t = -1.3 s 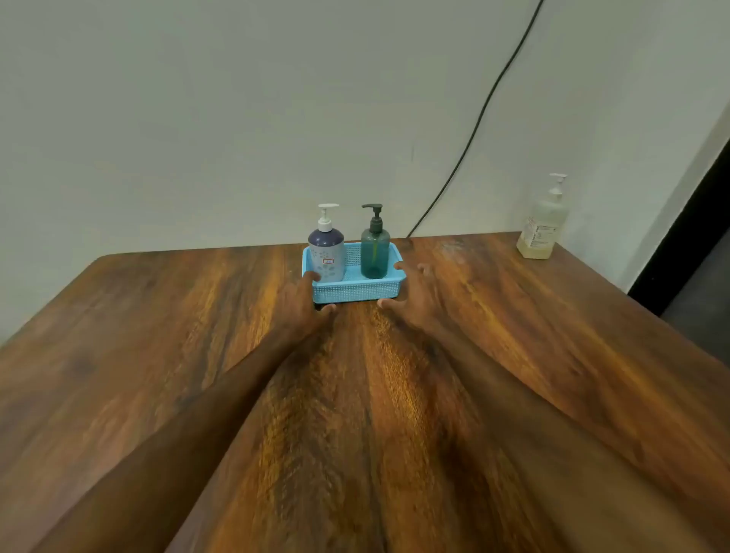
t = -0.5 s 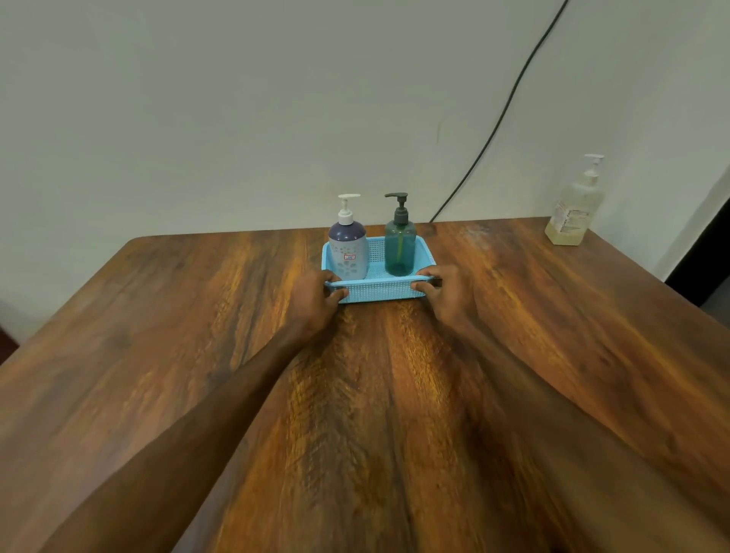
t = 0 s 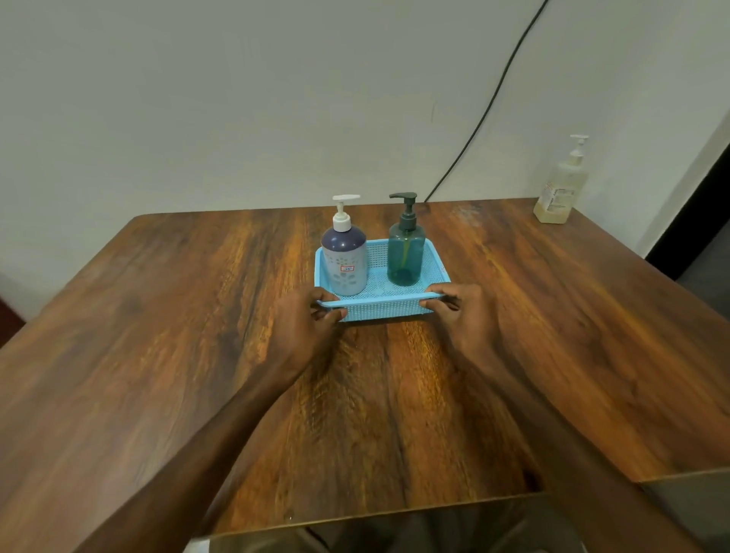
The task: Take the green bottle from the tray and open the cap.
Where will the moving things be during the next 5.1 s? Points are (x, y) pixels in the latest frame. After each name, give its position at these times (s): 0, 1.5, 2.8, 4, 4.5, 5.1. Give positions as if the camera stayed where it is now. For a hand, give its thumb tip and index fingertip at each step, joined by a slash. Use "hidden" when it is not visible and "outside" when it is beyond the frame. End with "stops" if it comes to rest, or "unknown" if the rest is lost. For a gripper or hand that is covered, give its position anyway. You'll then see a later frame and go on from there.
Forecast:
light blue plastic basket tray: (382, 284) (382, 312) stops
purple and grey floral pump bottle: (344, 260) (349, 282) stops
translucent green bottle: (405, 255) (431, 284) (449, 373) stops
dark green pump cap with yellow tube: (408, 212) (444, 230) (451, 318) stops
left hand: (343, 310)/(336, 299) (376, 342)/(368, 316) (458, 336)/(459, 318) (486, 332)/(474, 312) (470, 339)/(443, 318) (468, 337)/(445, 314)
right hand: (426, 301)/(427, 286) (421, 276)/(445, 235) (436, 370)/(458, 324) (436, 374)/(457, 325) (434, 372)/(459, 329) (436, 373)/(462, 330)

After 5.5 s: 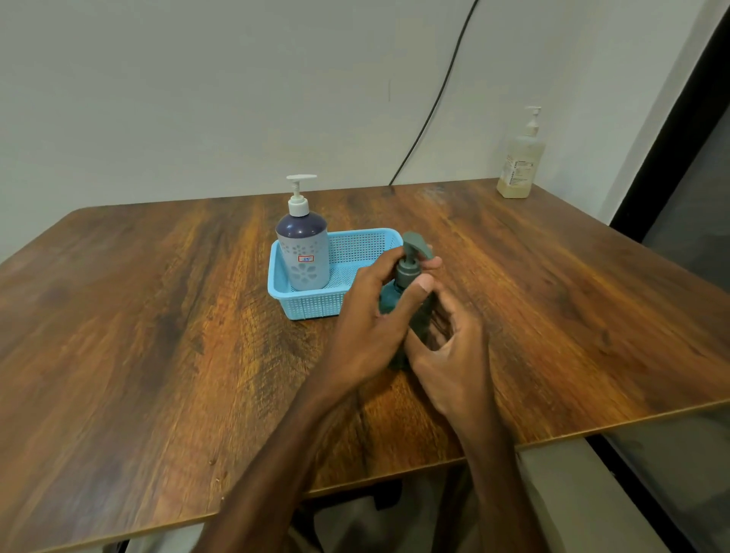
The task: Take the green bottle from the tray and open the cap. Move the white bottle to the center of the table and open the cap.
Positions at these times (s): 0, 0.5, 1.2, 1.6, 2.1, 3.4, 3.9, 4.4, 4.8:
dark green pump cap with yellow tube: (409, 261) (408, 258) (412, 253) (428, 222) (521, 114) (453, 293) (450, 316) stops
left hand: (423, 275)/(427, 251) (423, 287)/(400, 255) (420, 311)/(398, 267) (433, 315)/(397, 268) (430, 314)/(396, 265) (438, 292)/(396, 244) (451, 193)/(439, 208) (449, 256)/(451, 238) (448, 256)/(461, 228)
right hand: (395, 320)/(418, 268) (394, 322)/(417, 270) (388, 280)/(407, 245) (424, 245)/(419, 209) (513, 117)/(517, 103) (448, 287)/(467, 298) (481, 272)/(483, 280) (496, 242)/(486, 243) (494, 175)/(530, 146)

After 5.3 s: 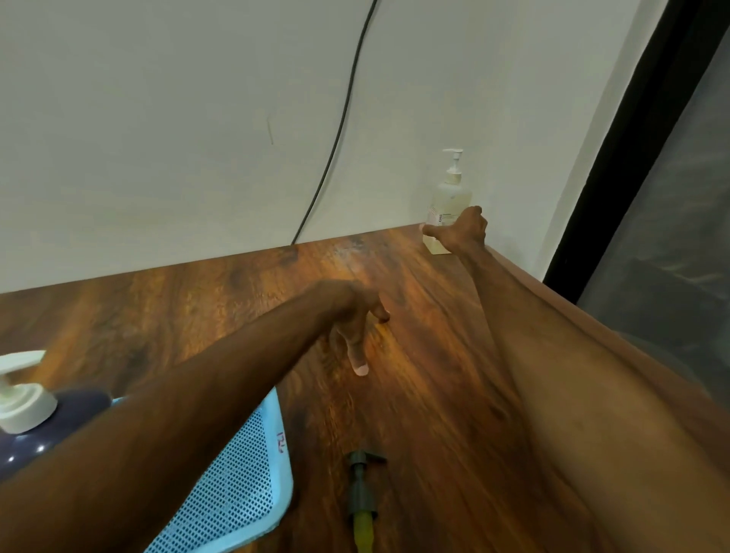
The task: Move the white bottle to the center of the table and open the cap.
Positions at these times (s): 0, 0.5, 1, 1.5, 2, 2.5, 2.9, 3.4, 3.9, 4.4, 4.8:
white rectangular bottle with label: (447, 218) (445, 222) (423, 274) (467, 404) outside outside outside outside outside outside outside
white pump cap with tube: (454, 169) (452, 171) (427, 201) (492, 268) (515, 498) (543, 526) outside outside (537, 524) (531, 498) (534, 512)
left hand: (361, 371)/(382, 311) (362, 372)/(381, 311) (349, 373)/(358, 338) (349, 367)/(351, 347) outside/(480, 481) outside/(528, 499) outside/(541, 549) outside outside/(507, 505) (610, 539)/(497, 482) outside/(515, 505)
right hand: (421, 227)/(466, 214) (427, 233)/(465, 220) (409, 300)/(445, 262) (442, 470)/(506, 374) outside/(528, 542) outside/(524, 494) outside/(526, 503) outside/(543, 499) outside/(543, 519) outside/(535, 519) outside/(535, 516)

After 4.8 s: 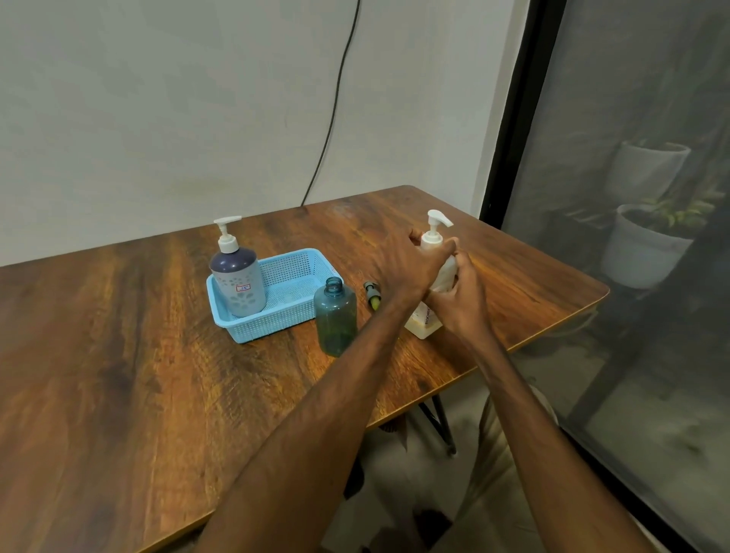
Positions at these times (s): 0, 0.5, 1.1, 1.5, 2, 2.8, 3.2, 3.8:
left hand: (456, 237)/(431, 244) (434, 249)/(425, 235) (452, 245)/(419, 243) (464, 235)/(444, 246) (439, 247)/(435, 239) (454, 244)/(418, 243) (456, 262)/(410, 236) (450, 263)/(410, 236)
right hand: (408, 284)/(440, 251) (410, 282)/(437, 254) (407, 282)/(442, 247) (412, 279)/(444, 246) (412, 280)/(438, 254) (408, 282)/(442, 248) (413, 287)/(434, 255) (415, 238)/(425, 224)

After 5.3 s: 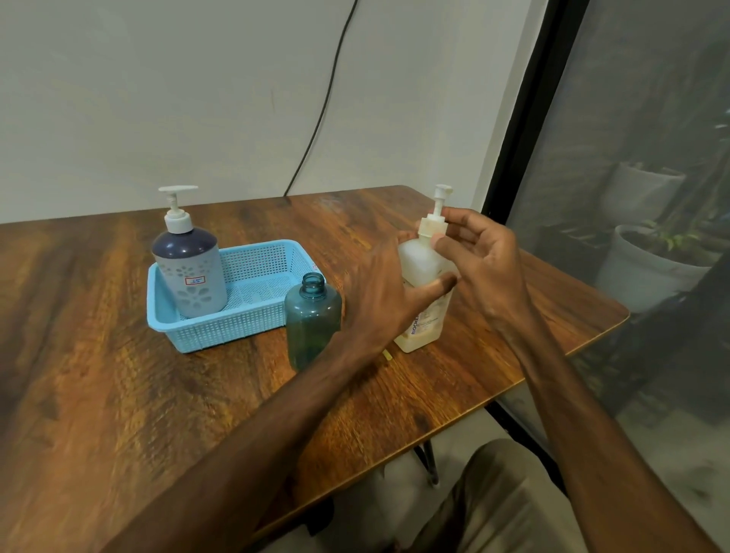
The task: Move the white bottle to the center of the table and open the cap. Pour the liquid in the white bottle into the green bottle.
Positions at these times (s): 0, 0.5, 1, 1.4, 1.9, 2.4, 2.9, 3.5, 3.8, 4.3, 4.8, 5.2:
white pump cap with tube: (435, 220) (434, 219) (466, 160) (443, 198) (455, 172) (477, 101) (551, 24) (483, 187) (452, 273) (455, 317) (447, 299) (439, 282)
left hand: (456, 271)/(414, 230) (456, 273)/(412, 232) (464, 272)/(413, 234) (463, 271)/(413, 236) (462, 271)/(414, 232) (460, 273)/(413, 228) (458, 276)/(414, 230) (458, 278)/(413, 233) (459, 280)/(412, 232) (462, 277)/(412, 229) (431, 307)/(393, 238) (351, 321)/(294, 259)
right hand: (431, 239)/(436, 216) (424, 238)/(435, 212) (455, 177)/(464, 146) (435, 216)/(432, 186) (445, 192)/(445, 160) (463, 123)/(465, 90) (523, 40)/(536, 16) (469, 189)/(468, 189) (437, 275)/(441, 275) (432, 275)/(437, 272) (402, 310)/(438, 261) (388, 296)/(442, 264)

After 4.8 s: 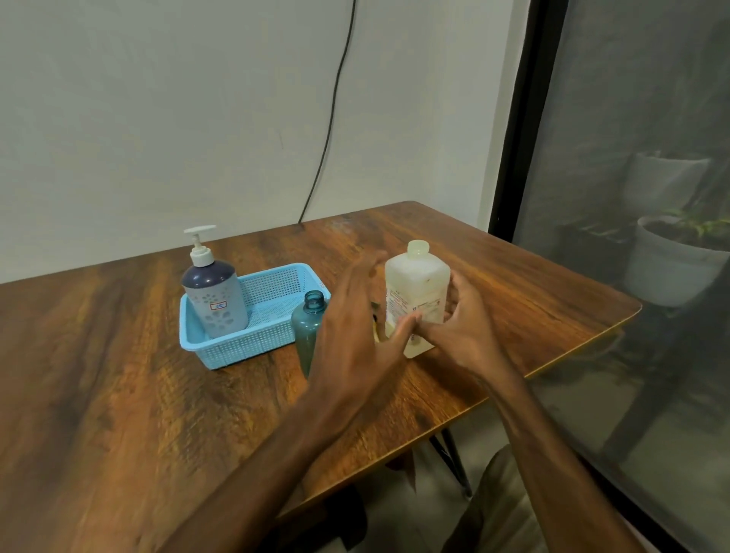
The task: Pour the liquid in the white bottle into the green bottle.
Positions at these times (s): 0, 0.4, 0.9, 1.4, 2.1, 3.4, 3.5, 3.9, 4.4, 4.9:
translucent green bottle: (311, 332) (311, 332) (321, 338) (323, 340) (324, 337) (321, 322) (322, 323) (325, 326) stops
white rectangular bottle with label: (415, 300) (415, 299) (415, 300) (415, 301) (418, 300) (407, 314) (410, 314) (414, 312) stops
white pump cap with tube: (441, 306) (429, 291) (410, 269) stops
left hand: (419, 313)/(380, 254) (349, 331)/(296, 281) (353, 339)/(303, 299) (355, 341)/(303, 297) (353, 338)/(300, 293) (353, 335)/(323, 286) (354, 336)/(325, 286) (357, 341)/(334, 288) (355, 345)/(333, 287) (357, 348)/(334, 295)
right hand: (397, 318)/(431, 271) (387, 307)/(437, 274) (390, 308)/(438, 276) (388, 309)/(436, 279) (391, 312)/(437, 278) (393, 343)/(409, 289) (397, 346)/(414, 287) (409, 348)/(417, 290) (412, 347)/(416, 295) (417, 343)/(423, 300)

